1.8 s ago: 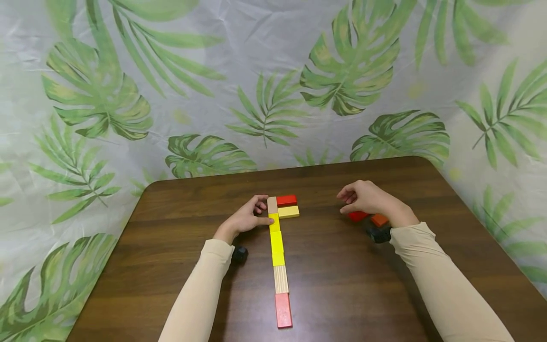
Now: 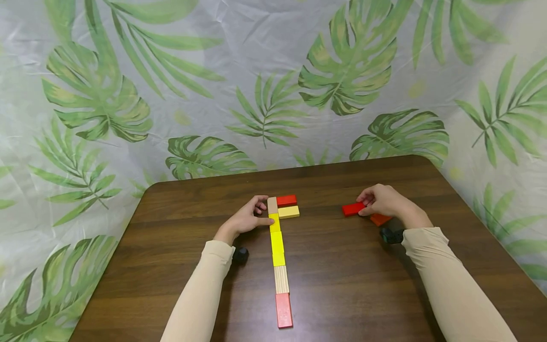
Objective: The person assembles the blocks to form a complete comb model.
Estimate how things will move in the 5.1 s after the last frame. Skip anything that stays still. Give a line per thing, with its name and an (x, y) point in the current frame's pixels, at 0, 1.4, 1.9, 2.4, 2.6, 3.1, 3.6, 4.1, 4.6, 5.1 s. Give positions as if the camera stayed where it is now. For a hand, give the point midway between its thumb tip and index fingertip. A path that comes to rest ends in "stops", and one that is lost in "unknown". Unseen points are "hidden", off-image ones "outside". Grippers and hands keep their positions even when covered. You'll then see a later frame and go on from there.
red wooden block: (353, 209) (338, 209) (326, 212) (312, 219) (308, 221) (299, 226) (293, 228) stops
right hand: (361, 209) (347, 210) (335, 213) (322, 218) (318, 221) (308, 225) (304, 227) (303, 229) (303, 228) (311, 225)

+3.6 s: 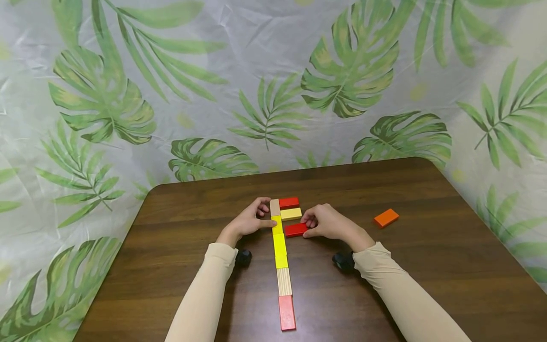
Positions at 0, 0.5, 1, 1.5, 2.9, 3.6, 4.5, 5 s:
orange wooden block: (386, 218) (386, 218) (386, 218) (386, 218) (386, 218) (388, 218) (377, 221) (367, 221)
right hand: (306, 229) (305, 231) (305, 230) (314, 227) (394, 206) (393, 213) (385, 221) (375, 223)

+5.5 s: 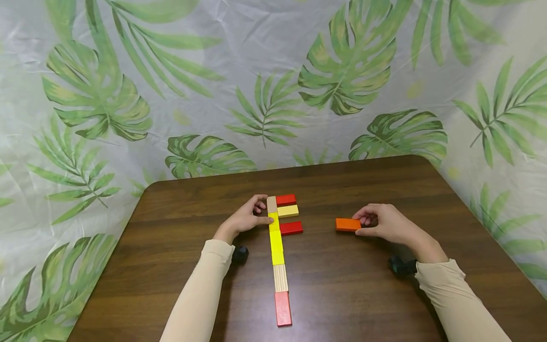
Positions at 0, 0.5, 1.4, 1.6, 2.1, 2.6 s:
orange wooden block: (348, 225) (329, 233) (301, 244) (298, 245) stops
right hand: (357, 227) (339, 235) (310, 244) (308, 245) stops

